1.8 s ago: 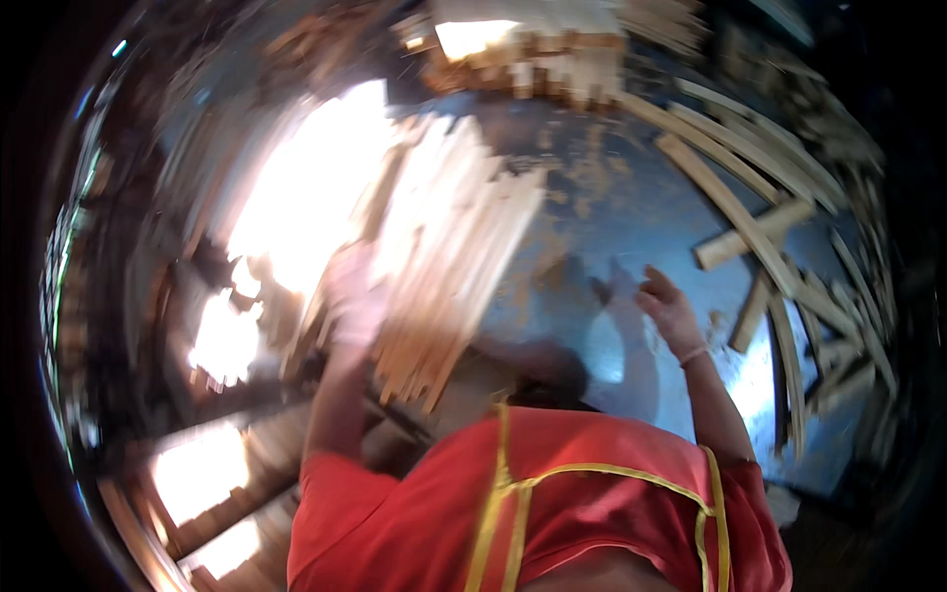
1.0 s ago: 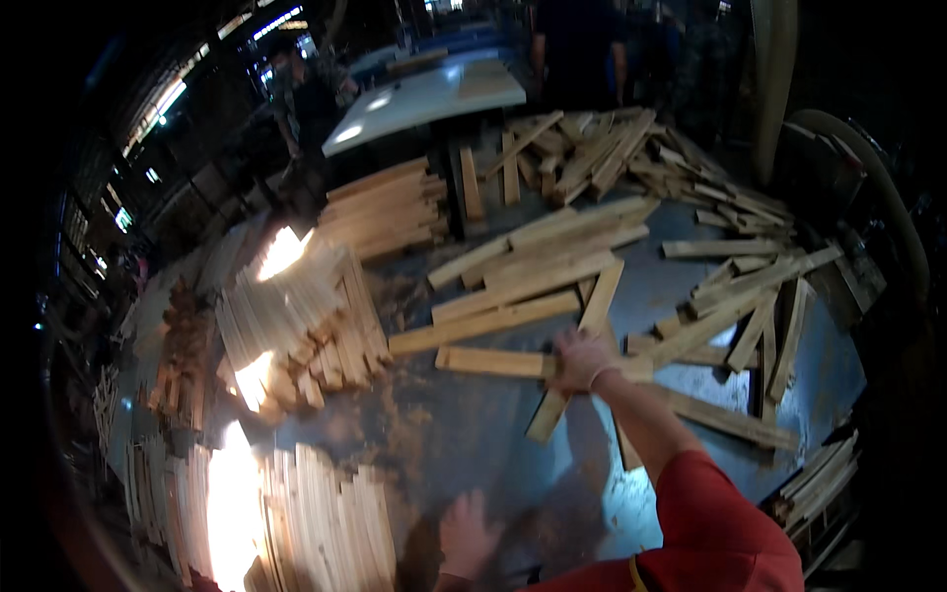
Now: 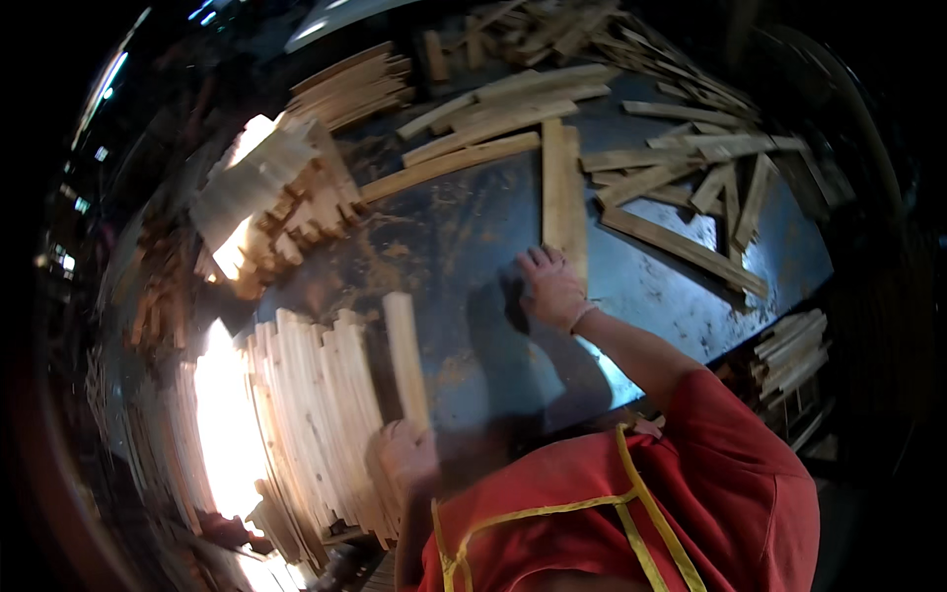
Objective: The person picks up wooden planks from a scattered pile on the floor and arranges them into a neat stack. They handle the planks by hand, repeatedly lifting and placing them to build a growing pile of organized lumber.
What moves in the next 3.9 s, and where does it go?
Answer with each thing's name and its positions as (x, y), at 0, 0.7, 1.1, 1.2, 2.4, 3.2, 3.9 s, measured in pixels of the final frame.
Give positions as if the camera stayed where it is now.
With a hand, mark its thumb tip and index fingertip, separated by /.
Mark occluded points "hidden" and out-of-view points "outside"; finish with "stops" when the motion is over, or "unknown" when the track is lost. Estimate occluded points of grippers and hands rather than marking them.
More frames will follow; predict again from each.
wooden plank: (407, 377) (391, 392) (391, 392) (391, 392) hidden hidden hidden
wooden plank: (553, 192) (557, 199) (524, 229) (516, 248) (394, 419) hidden hidden
wooden plank: (573, 204) (575, 212) (541, 241) (534, 269) (498, 308) (407, 408) hidden
wooden plank: (648, 181) (651, 198) (649, 248) (644, 264) (600, 295) (615, 287) (543, 282)
wooden plank: (684, 249) (684, 249) (684, 249) (684, 249) (684, 249) (684, 249) (625, 253)
wooden plank: (651, 157) (651, 157) (651, 157) (651, 157) (551, 243) (436, 419) hidden
left hand: (425, 432)/(413, 428) (559, 302)/(521, 263) (519, 338)/(492, 304) (513, 365)/(490, 335) (536, 391)/(503, 373) (434, 442)/(392, 428) (561, 303)/(535, 298)
right hand: (525, 298)/(523, 257) (680, 172)/(676, 181) (662, 226)/(653, 223) (662, 245)/(650, 243) (584, 259)/(566, 224) (609, 297)/(598, 276) (613, 257)/(620, 238)

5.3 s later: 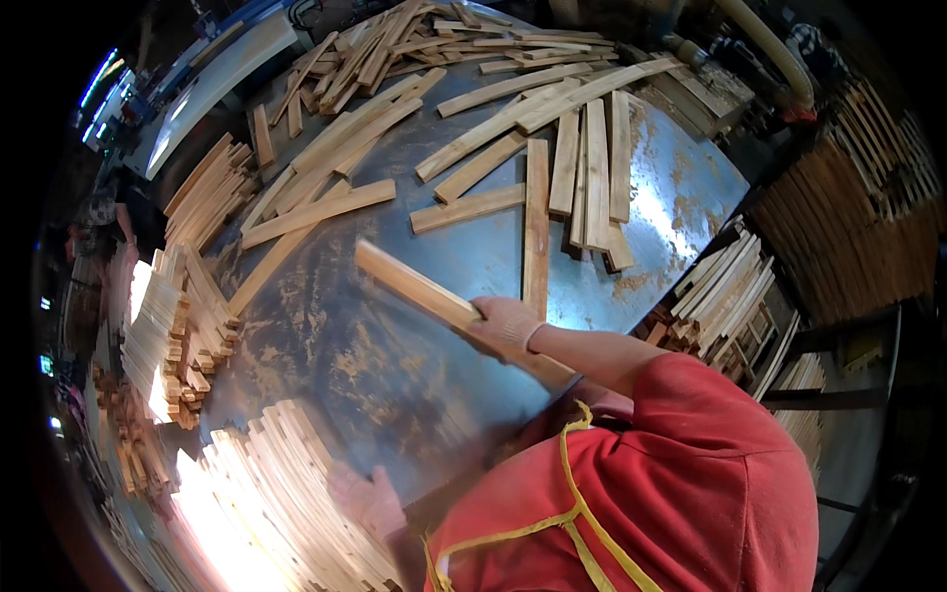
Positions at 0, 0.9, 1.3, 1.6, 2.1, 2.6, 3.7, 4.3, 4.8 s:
wooden plank: (459, 311) (418, 322) (428, 327) (431, 363) (420, 341) (329, 458) hidden hidden hidden
small bunch of wooden planks: (604, 170) (605, 172) (609, 176) (593, 228) (439, 342) (350, 453) (337, 474) hidden hidden
wooden plank: hidden hidden hidden hidden (585, 199) (582, 215) (369, 475) (374, 478) hidden
wooden plank: (536, 229) (536, 229) (536, 229) (536, 229) (536, 229) (536, 229) (443, 275) (403, 336) (393, 361)
wooden plank: hidden hidden hidden hidden hidden (507, 138) (507, 138) (423, 204) (411, 273)
left hand: (376, 471)/(333, 465) (454, 397)/(408, 379) (458, 385)/(412, 364) (449, 415)/(427, 394) (453, 392)/(411, 373) (409, 426)/(361, 419) (433, 459)/(392, 450) (461, 399)/(418, 393) (421, 391)/(417, 379)
right hand: (466, 335)/(470, 311) (619, 157)/(615, 163) (595, 201)/(619, 167) (589, 270)/(591, 248) (488, 432)/(467, 419) (575, 200)/(586, 194) (428, 257)/(428, 268) (477, 163)/(460, 131) (486, 278)/(466, 261)

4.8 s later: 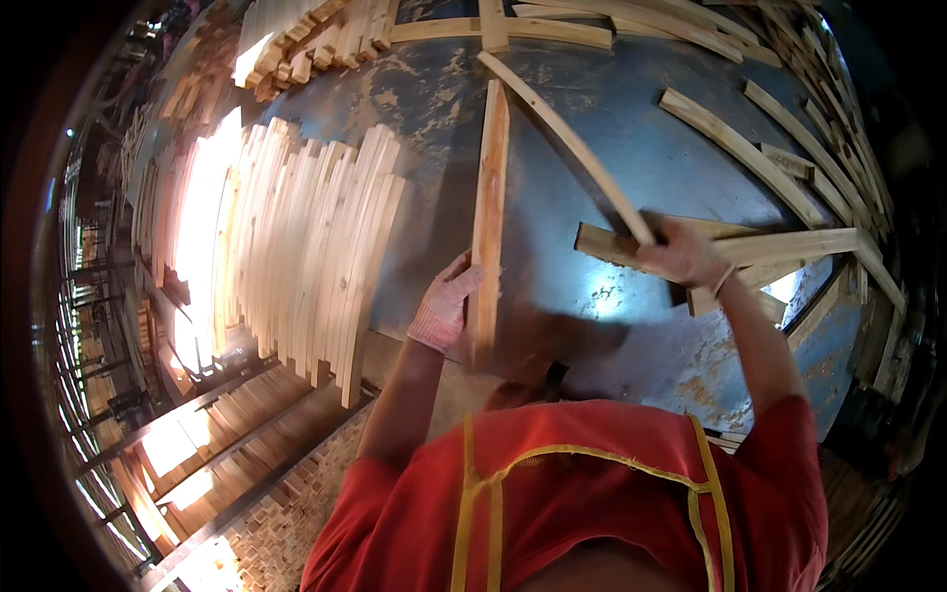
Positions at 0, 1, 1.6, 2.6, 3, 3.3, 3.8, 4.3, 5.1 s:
wooden plank: (488, 219) (364, 248) hidden hidden hidden hidden hidden hidden hidden
wooden plank: (658, 263) (658, 263) (658, 263) (671, 258) (541, 236) (455, 226) hidden hidden hidden
wooden plank: (584, 163) (389, 249) hidden hidden hidden hidden hidden hidden hidden
wooden plank: (747, 278) (694, 273) (465, 242) hidden hidden hidden hidden hidden hidden
wooden plank: (718, 231) (718, 231) (703, 156) (399, 260) (403, 279) hidden hidden hidden hidden
wooden plank: hidden hidden (704, 121) (704, 121) (702, 123) (656, 154) (435, 178) (445, 245) (433, 283)
wooden plank: hidden (721, 152) (721, 152) (721, 152) (689, 128) (645, 182) (613, 330) (630, 334) (549, 217)
wooden plank: hidden hidden hidden (848, 261) (848, 261) (848, 261) (848, 261) (848, 261) (579, 227)
left hand: (481, 270)/(490, 251) (386, 319)/(359, 284) (450, 313)/(433, 275) (435, 312)/(408, 267) (553, 275)/(551, 265) (447, 301)/(428, 272) (465, 231)/(459, 208) (435, 289)/(411, 248) (554, 312)/(550, 297)
right hand: (636, 256)/(637, 217) (661, 288)/(692, 264) (725, 234)/(741, 192) (659, 266)/(671, 251) (695, 155)/(716, 121) (676, 226)/(691, 176) (500, 290)/(515, 225) (629, 359)/(645, 325) (584, 270)/(569, 248)

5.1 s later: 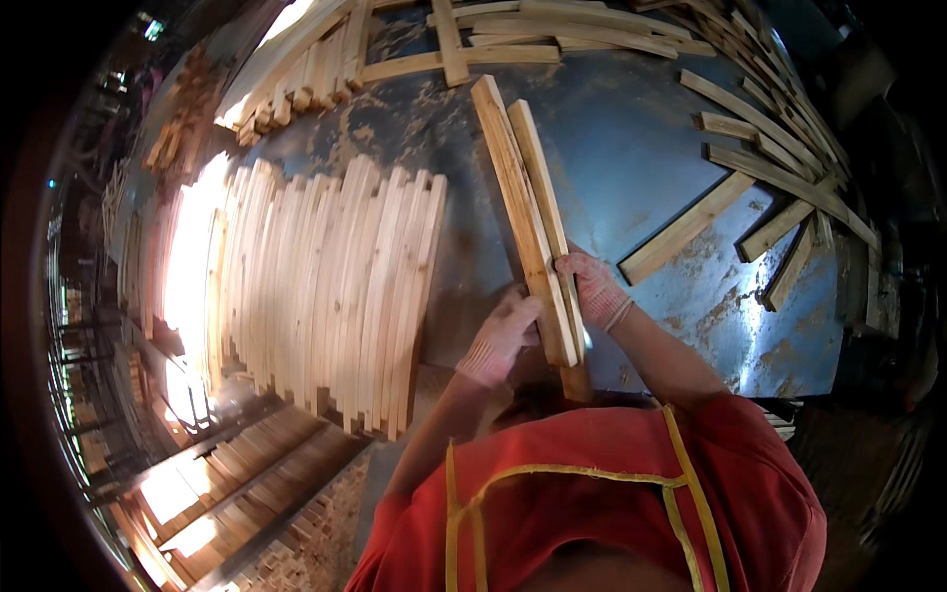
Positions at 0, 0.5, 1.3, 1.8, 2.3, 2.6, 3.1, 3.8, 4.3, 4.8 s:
wooden plank: (521, 222) (395, 241) (424, 284) hidden hidden hidden hidden hidden hidden hidden
wooden plank: (549, 222) (434, 267) (403, 281) hidden hidden hidden hidden hidden hidden hidden
wooden plank: (772, 175) (772, 175) (667, 144) (567, 204) (402, 278) (417, 266) (432, 307) (368, 298) (224, 313) hidden
wooden plank: hidden hidden (761, 181) (623, 222) (528, 281) (456, 247) (436, 287) (436, 287) hidden hidden
wooden plank: (688, 226) (688, 226) (688, 226) (688, 226) (688, 226) (688, 226) (688, 226) (652, 188) (482, 288) (477, 301)
left hand: (539, 305)/(533, 296) (412, 338)/(414, 323) (518, 319)/(501, 283) (571, 274)/(559, 256) (388, 323)/(447, 311) (425, 324)/(444, 318) (421, 317)/(414, 300) (380, 313)/(362, 298) (230, 321)/(223, 314) (279, 403)/(284, 406)
right hand: (560, 260)/(543, 246) (436, 314)/(435, 312) (743, 174)/(747, 136) (629, 222)/(608, 224) (510, 248)/(528, 233) (464, 266)/(455, 270) (549, 288)/(528, 249) (644, 134)/(642, 137) (457, 290)/(491, 258) (448, 291)/(494, 259)

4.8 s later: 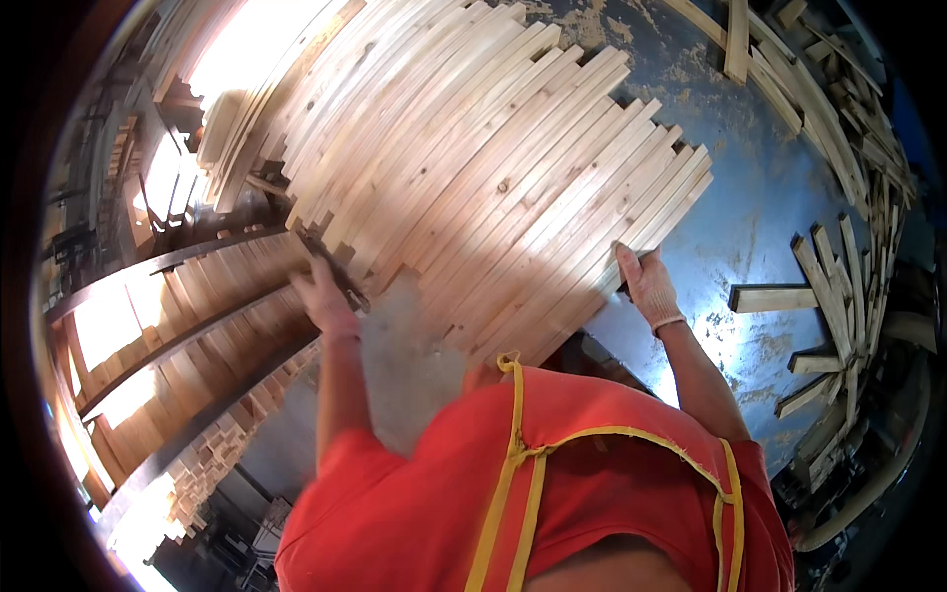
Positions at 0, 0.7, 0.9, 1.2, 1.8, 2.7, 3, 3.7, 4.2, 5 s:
wide bundle of pale wooden planks: (570, 244) (635, 258) (691, 242) (883, 206) (578, 237) (551, 225) (551, 225) (553, 206) (585, 228) outside
wooden plank: hidden (871, 397) (871, 397) (871, 397) (871, 397) (790, 254) (782, 294) (671, 367) hidden hidden
wooden plank: hidden hidden hidden hidden (795, 245) (719, 128) (740, 176) stops
left hand: (315, 253)/(310, 253) (612, 220)/(563, 202) (679, 219)/(620, 169) (788, 210)/(779, 80) (462, 229)/(472, 191) (424, 298)/(437, 292) (433, 294)/(446, 296) (360, 235)/(382, 227) (492, 262)/(487, 224) outside
right hand: (618, 246)/(652, 237) (668, 239)/(676, 222) (725, 253)/(729, 222) (836, 277)/(860, 239) (623, 291)/(632, 264) (737, 221)/(760, 194) (755, 279)/(782, 261) (640, 267)/(650, 252) (663, 277)/(676, 261) outside

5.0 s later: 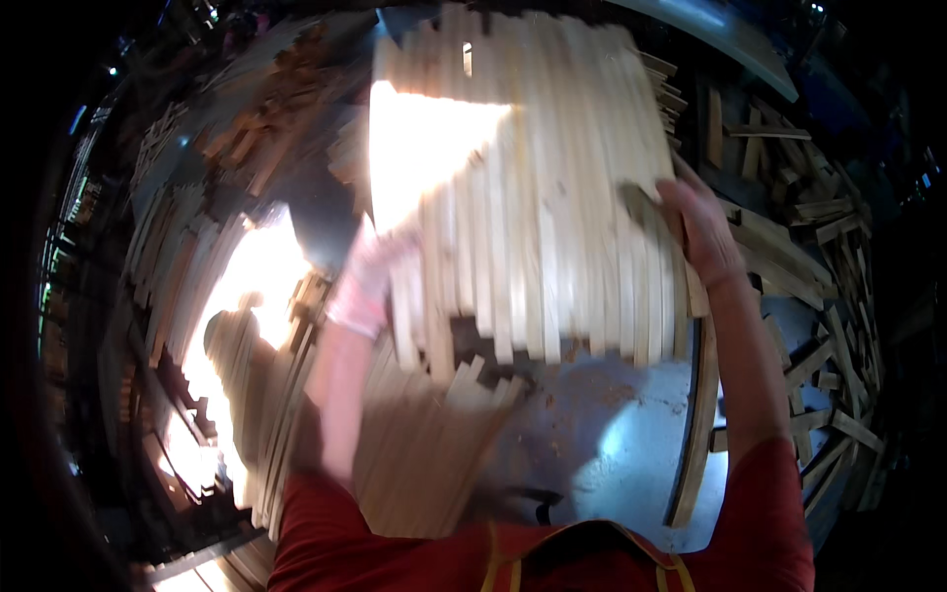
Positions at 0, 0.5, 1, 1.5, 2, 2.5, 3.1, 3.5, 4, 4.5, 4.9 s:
wide bundle of pale wooden planks: (525, 192) (479, 143) (464, 107) stops
wooden plank: (692, 281) (692, 281) (637, 434) (680, 461) (505, 468) (508, 469) (500, 452) (445, 483) (445, 483) (445, 483) hidden
wooden plank: hidden (575, 148) (543, 418) (331, 450) (311, 471) (311, 471) (311, 471) (311, 471) (321, 442) (289, 447) hidden
left hand: (418, 247)/(405, 224) (460, 240)/(418, 188) (531, 497)/(511, 464) (332, 473)/(311, 448) (346, 515)/(328, 496) (476, 527)/(453, 495) (474, 516)/(467, 478) (360, 500)/(332, 458) (324, 467)/(312, 449) (339, 483)/(296, 433) (283, 441)/(270, 425)
right hand: (661, 186)/(653, 161) (577, 225)/(596, 183) (652, 393)/(685, 359) (698, 434)/(698, 416) (494, 444)/(509, 426) (489, 459)/(499, 445) (492, 492)/(493, 459) (456, 493)/(469, 448) (456, 516)/(464, 474) (496, 517)/(510, 481) (534, 520)/(554, 486)

